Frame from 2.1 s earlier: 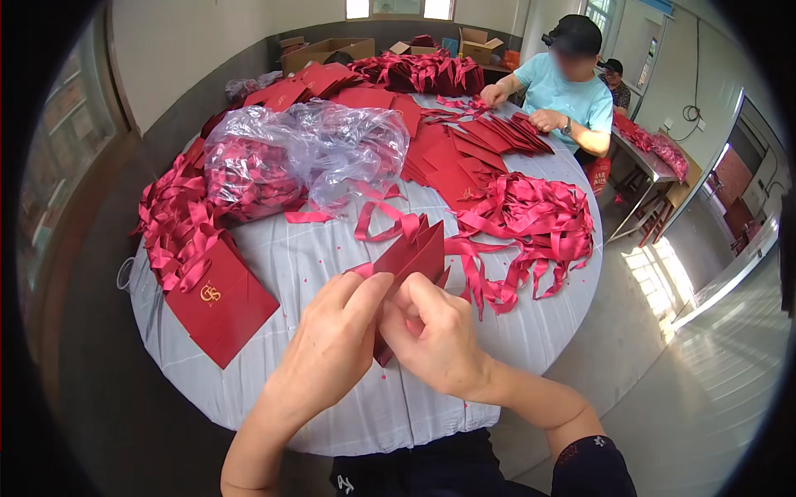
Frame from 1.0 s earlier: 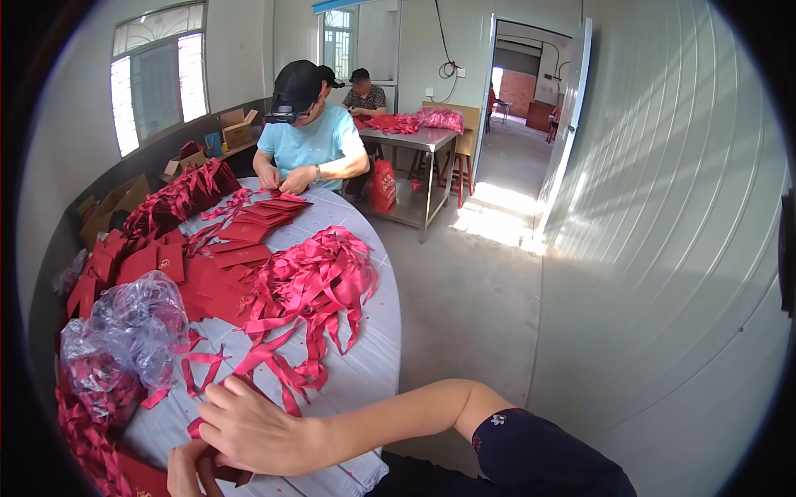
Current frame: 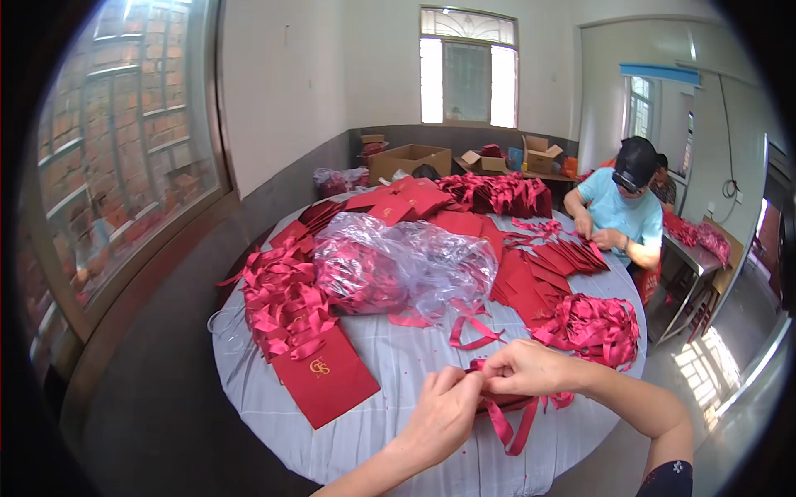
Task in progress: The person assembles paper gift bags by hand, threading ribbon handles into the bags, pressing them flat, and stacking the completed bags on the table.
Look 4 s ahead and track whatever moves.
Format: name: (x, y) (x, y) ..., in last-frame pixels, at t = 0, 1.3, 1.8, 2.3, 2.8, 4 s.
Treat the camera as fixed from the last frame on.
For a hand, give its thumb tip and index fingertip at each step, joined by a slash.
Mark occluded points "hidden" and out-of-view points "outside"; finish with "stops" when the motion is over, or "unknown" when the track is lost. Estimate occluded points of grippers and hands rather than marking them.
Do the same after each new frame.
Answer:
red paper gift bag with gold logo: (500, 395) (505, 383) (507, 380) (473, 390) (461, 411) (486, 394)
pink satin ribbon handle: (510, 429) (467, 342) (461, 345) (468, 392) (486, 390) (516, 411)
left hand: (477, 394)/(480, 378) (471, 396)/(485, 380) (472, 396)/(484, 380) (448, 382)/(447, 371) (425, 386)/(421, 379) (480, 372)/(487, 364)
right hand: (489, 387)/(490, 386) (460, 293)/(461, 303) (482, 308)/(483, 310) (483, 403)/(491, 396) (539, 394)/(538, 391) (511, 385)/(509, 396)

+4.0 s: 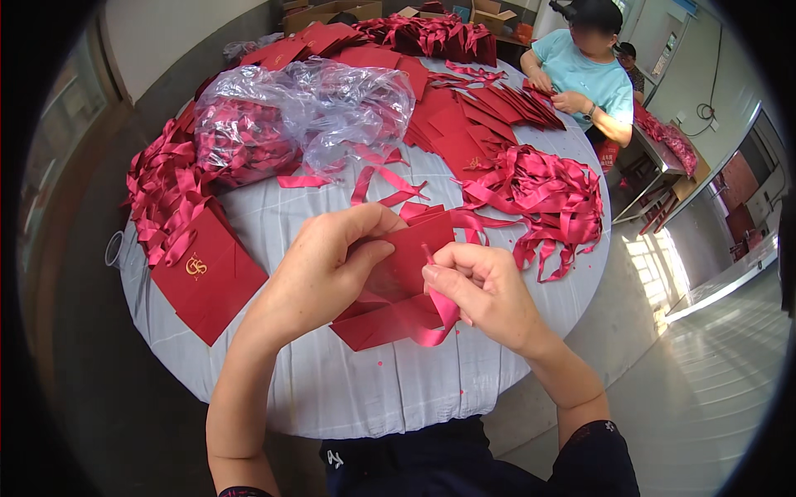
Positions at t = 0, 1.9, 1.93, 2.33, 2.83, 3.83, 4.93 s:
red paper gift bag with gold logo: (396, 283) (427, 284) (429, 284) (423, 289) (432, 282) (428, 286) (402, 280)
pink satin ribbon handle: (440, 311) (440, 304) (441, 304) (436, 307) (421, 207) (434, 210) (448, 212)
left hand: (382, 249)/(393, 237) (408, 281)/(413, 255) (409, 281)/(415, 255) (407, 278)/(417, 260) (405, 282)/(414, 268) (415, 290)/(427, 279) (414, 306)/(434, 283)
right hand: (429, 271)/(428, 286) (422, 261)/(426, 258) (421, 265)/(425, 259) (416, 256)/(416, 262) (430, 142)/(414, 157) (422, 235)/(413, 225) (444, 163)/(427, 166)

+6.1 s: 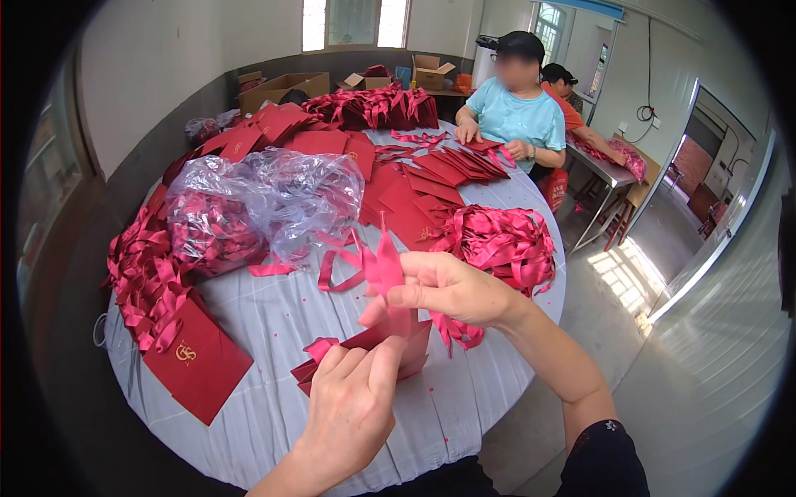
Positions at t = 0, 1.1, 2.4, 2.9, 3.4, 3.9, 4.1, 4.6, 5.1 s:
red paper gift bag with gold logo: (373, 350) (385, 398) (400, 414) (409, 423) (407, 423) (411, 438) (407, 438) (410, 443) (374, 378)
pink satin ribbon handle: (391, 283) (394, 304) (390, 378) (396, 386) (397, 389) (402, 402) (399, 401) (407, 410) hidden
left hand: (377, 380)/(399, 348) (331, 376)/(305, 354) (363, 394)/(363, 376) (371, 404)/(369, 383) (368, 406)/(370, 384) (377, 413)/(381, 398) (374, 413)/(377, 397) (380, 426)/(384, 412) (310, 367)/(316, 351)
right hand: (393, 288)/(368, 289) (385, 308)/(386, 313) (357, 330)/(373, 329) (338, 355)/(343, 358) (351, 305)/(344, 309) (355, 316)/(352, 310) (359, 328)/(354, 307) (343, 339)/(331, 328) (396, 262)/(393, 294)

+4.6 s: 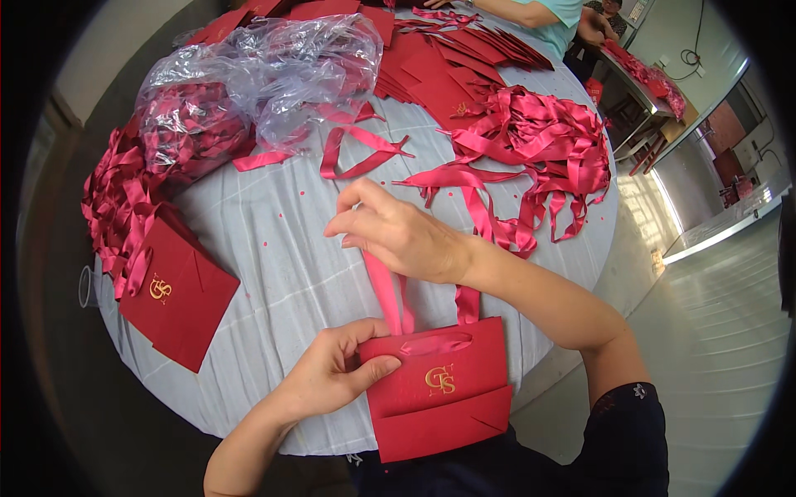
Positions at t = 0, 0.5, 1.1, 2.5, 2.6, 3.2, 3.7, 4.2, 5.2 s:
red paper gift bag with gold logo: (438, 388) (396, 303) (185, 271) (270, 142) (269, 150) (275, 176) (248, 152) (278, 109) (350, 176)
red paper gift bag with gold logo: (178, 298) (178, 298) (178, 298) (184, 291) (206, 288) (219, 292) (252, 224) (265, 212) hidden
left hand: (401, 365)/(406, 344) (309, 291)/(316, 265) (129, 285)/(125, 269) (168, 314)/(139, 305) (177, 316)/(148, 300) (227, 330)/(177, 307) (353, 302)/(269, 233) (283, 321)/(231, 290) (170, 298)/(143, 285)
right hand: (354, 245)/(337, 232) (435, 135)/(425, 183) (395, 201)/(402, 226) (287, 130)/(285, 121) (285, 137)/(284, 129) (285, 167)/(286, 161) (268, 175)/(280, 186) (288, 186)/(288, 166) (379, 177)/(343, 129)

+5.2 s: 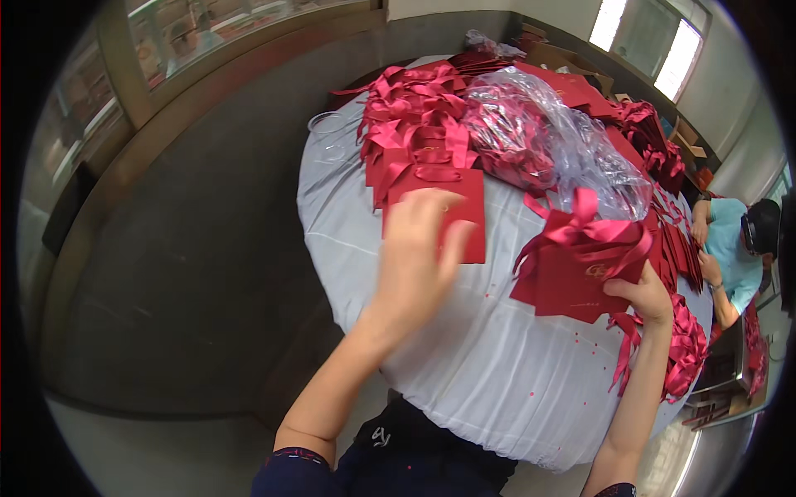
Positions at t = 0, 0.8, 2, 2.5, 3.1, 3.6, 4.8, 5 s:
red paper gift bag with gold logo: (590, 276) (546, 240) (553, 210) (545, 228) (533, 226) (583, 244) (600, 194) (580, 197)
red paper gift bag with gold logo: (442, 216) (470, 254) hidden hidden hidden hidden hidden hidden
red paper gift bag with gold logo: hidden (411, 189) (411, 189) (454, 203) hidden hidden hidden hidden
red paper gift bag with gold logo: hidden hidden hidden (430, 179) (430, 179) (430, 179) (477, 258) (480, 262)
left hand: (466, 233)/(455, 203) (450, 283)/(447, 263) (450, 237)/(445, 165) (433, 233)/(416, 207) (465, 236)/(469, 197) (514, 283)/(526, 239) (485, 260)/(473, 222) (457, 253)/(436, 217)
right hand: (606, 291)/(606, 248) (565, 247)/(553, 228) (567, 224)/(562, 186) (561, 244)/(565, 209) (559, 250)/(564, 211) (563, 233)/(571, 208) (618, 215)/(610, 184) (592, 207)/(586, 183)

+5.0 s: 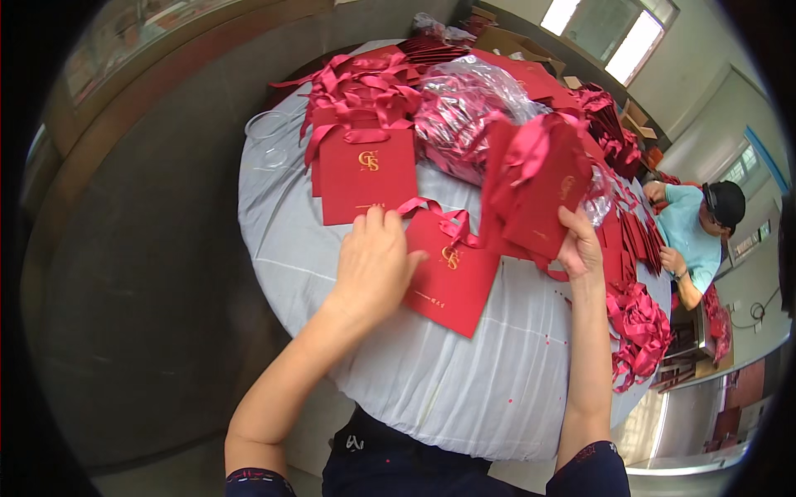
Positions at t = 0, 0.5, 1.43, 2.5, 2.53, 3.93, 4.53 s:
red paper gift bag with gold logo: (547, 199) (492, 262) (495, 279) (515, 247) (514, 247) (521, 241) (527, 245)
red paper gift bag with gold logo: (448, 273) (425, 296) hidden hidden hidden hidden hidden
red paper gift bag with gold logo: (368, 175) (368, 175) (368, 175) (383, 182) (387, 183) hidden hidden
small stack of red gift bags: hidden hidden hidden (328, 155) (328, 155) (368, 159) (455, 184)
left hand: (423, 266)/(398, 228) (419, 253)/(404, 244) (462, 315)/(448, 225) (353, 212)/(332, 199) (355, 211)/(334, 199) (342, 183)/(317, 165) (409, 218)/(405, 204)
right hand: (561, 211)/(553, 184) (514, 270)/(502, 258) (517, 301)/(541, 244) (530, 252)/(534, 228) (531, 252)/(534, 229) (538, 247)/(534, 230) (543, 252)/(539, 231)

